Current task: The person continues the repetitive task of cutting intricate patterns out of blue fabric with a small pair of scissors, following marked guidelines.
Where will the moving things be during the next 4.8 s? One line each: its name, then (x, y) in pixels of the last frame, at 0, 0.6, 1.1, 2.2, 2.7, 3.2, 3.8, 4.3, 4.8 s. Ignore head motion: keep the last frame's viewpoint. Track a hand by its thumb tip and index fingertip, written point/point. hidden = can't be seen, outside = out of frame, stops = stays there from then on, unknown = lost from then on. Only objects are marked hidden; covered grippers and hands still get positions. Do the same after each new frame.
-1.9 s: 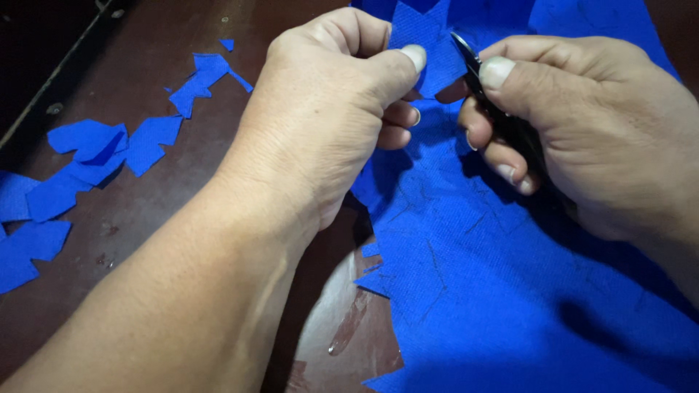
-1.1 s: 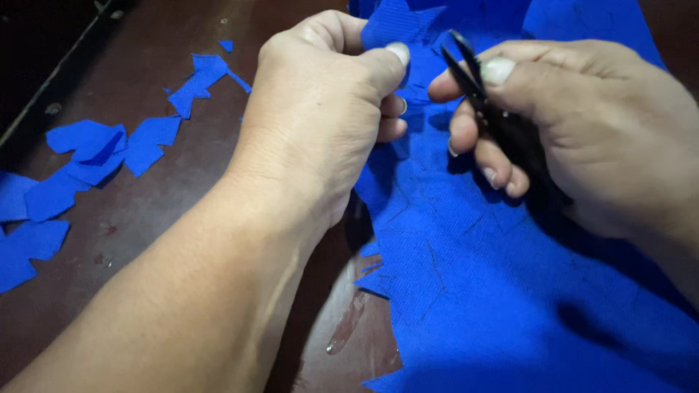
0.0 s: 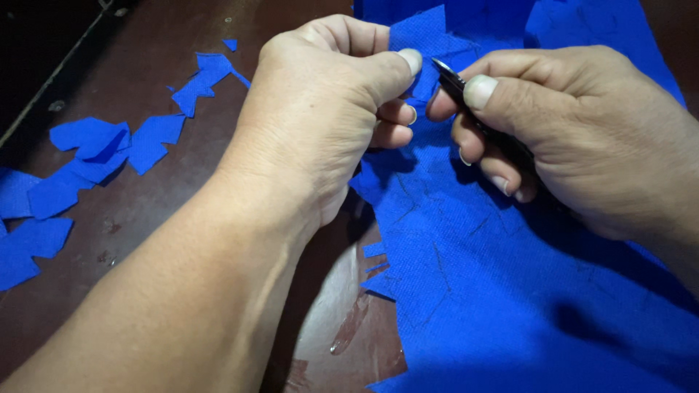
small black thread scissors: (496, 134) (497, 136) (505, 132) (507, 130) (503, 132) (506, 130) (505, 130) (519, 121) (514, 122)
small notched blue fabric piece: (424, 48) (424, 49) (425, 47) (416, 40) (427, 41) (433, 43) (427, 38) (408, 26) (415, 45)
left hand: (418, 54)/(399, 59) (422, 61)/(410, 51) (427, 66)/(420, 60) (408, 44)/(411, 51) (424, 54)/(423, 61) (425, 57)/(425, 57) (419, 58)/(420, 48) (404, 34)/(390, 37) (413, 61)/(404, 54)
right hand: (465, 82)/(434, 114) (464, 81)/(436, 113) (476, 80)/(460, 123) (478, 76)/(440, 101) (471, 77)/(466, 122) (476, 76)/(467, 118) (475, 77)/(452, 111) (503, 58)/(448, 83) (496, 61)/(449, 85)

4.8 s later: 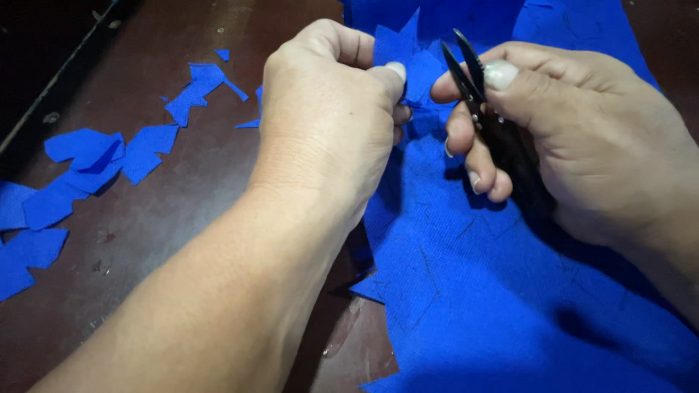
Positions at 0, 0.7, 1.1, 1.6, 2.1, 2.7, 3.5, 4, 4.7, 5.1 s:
small black thread scissors: (497, 128) (506, 117) (498, 114) (480, 118) (483, 112) (471, 118) (467, 124) (467, 120) stops
small notched blue fabric piece: (400, 55) (401, 64) (395, 65) (403, 71) (407, 66) (398, 56) (398, 56) (399, 51) (408, 60) (398, 56)
left hand: (399, 70)/(389, 63) (397, 85)/(398, 75) (394, 81)/(397, 75) (393, 91)/(397, 82) (398, 73)/(398, 69) (394, 63)/(393, 57) (397, 60)/(397, 56) (392, 49)/(395, 49) (400, 61)/(397, 55) (390, 61)/(393, 56)
right hand: (477, 70)/(434, 93) (489, 57)/(450, 75) (489, 50)/(439, 71) (463, 56)/(425, 82) (471, 52)/(431, 69) (456, 64)/(421, 100) (452, 69)/(416, 106) (453, 68)/(429, 113) (458, 62)/(437, 123) (455, 61)/(423, 104)

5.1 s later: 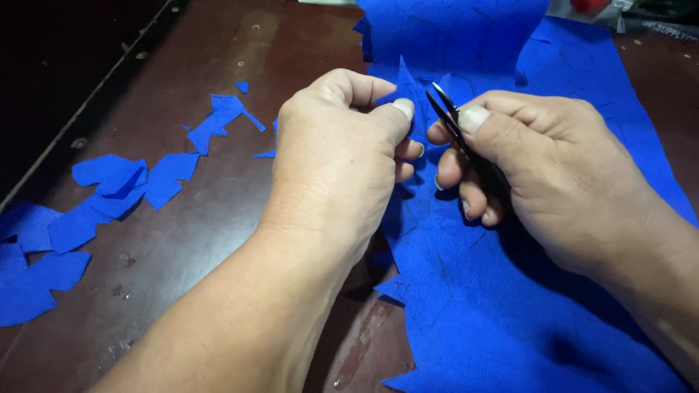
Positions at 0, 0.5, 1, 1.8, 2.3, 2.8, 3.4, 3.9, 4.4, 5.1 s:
small notched blue fabric piece: (411, 103) (418, 101) (428, 108) (430, 112) (422, 97) (408, 92) (407, 98) (419, 96) (428, 97) (439, 98)
left hand: (403, 107)/(406, 102) (412, 109)/(416, 97) (426, 109)/(420, 117) (427, 105)/(421, 117) (420, 108)/(415, 114) (404, 98)/(402, 97) (399, 116)/(401, 110) (418, 102)/(417, 108) (423, 103)/(420, 132) (434, 99)/(418, 141)
right hand: (463, 109)/(432, 145) (458, 115)/(445, 172) (454, 116)/(447, 166) (452, 118)/(446, 167) (469, 98)/(439, 131) (472, 104)/(433, 139) (471, 105)/(431, 137) (467, 104)/(433, 143) (465, 104)/(457, 160) (466, 101)/(461, 160)

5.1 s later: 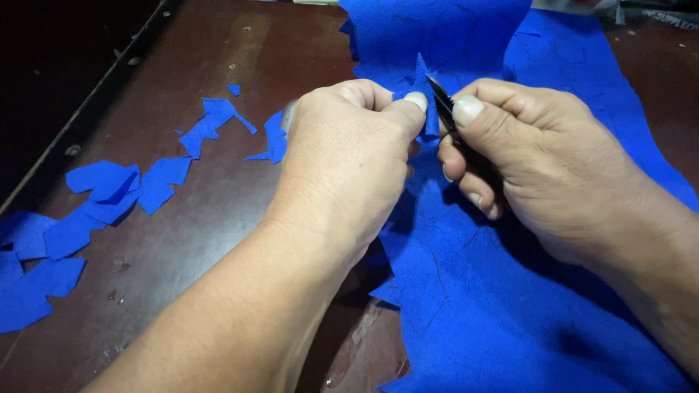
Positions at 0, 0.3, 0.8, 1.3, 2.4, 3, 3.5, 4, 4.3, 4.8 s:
small black thread scissors: (471, 152) (471, 152) (476, 148) (472, 153) (473, 152) (471, 156) (473, 152) (475, 151) (501, 138) (515, 127)
small notched blue fabric piece: (425, 95) (428, 100) (399, 96) (393, 93) (422, 98) (418, 104) (424, 109) (426, 115) (432, 132) (405, 124)
left hand: (421, 96)/(404, 138) (424, 113)/(402, 142) (406, 118)/(391, 121) (396, 105)/(402, 99) (426, 103)/(405, 114) (415, 119)/(404, 118) (419, 100)/(409, 125) (416, 119)/(407, 136) (419, 144)/(430, 131) (389, 126)/(398, 82)
right hand: (452, 97)/(449, 156) (453, 98)/(453, 148) (460, 93)/(431, 124) (455, 99)/(421, 136) (453, 101)/(454, 147) (452, 104)/(454, 145) (455, 99)/(452, 161) (454, 98)/(454, 135) (490, 74)/(447, 98) (460, 121)/(467, 99)

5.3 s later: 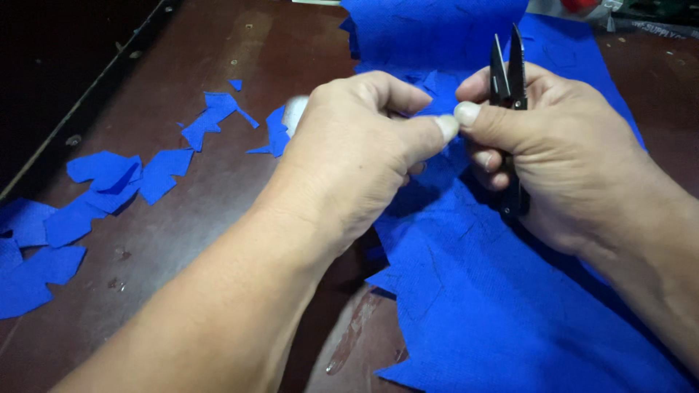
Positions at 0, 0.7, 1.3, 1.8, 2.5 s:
small black thread scissors: (511, 120) (477, 148) (468, 153) (465, 154) (468, 149)
small notched blue fabric piece: (442, 126) (398, 93) (393, 96) stops
left hand: (452, 126)/(436, 121) (384, 73)/(375, 57) (379, 73)/(366, 58) (386, 79)/(375, 64) (376, 83)/(364, 61)
right hand: (455, 112)/(470, 94) (454, 95)/(420, 124) (441, 104)/(417, 136) (439, 106)/(419, 136) (447, 95)/(421, 134)

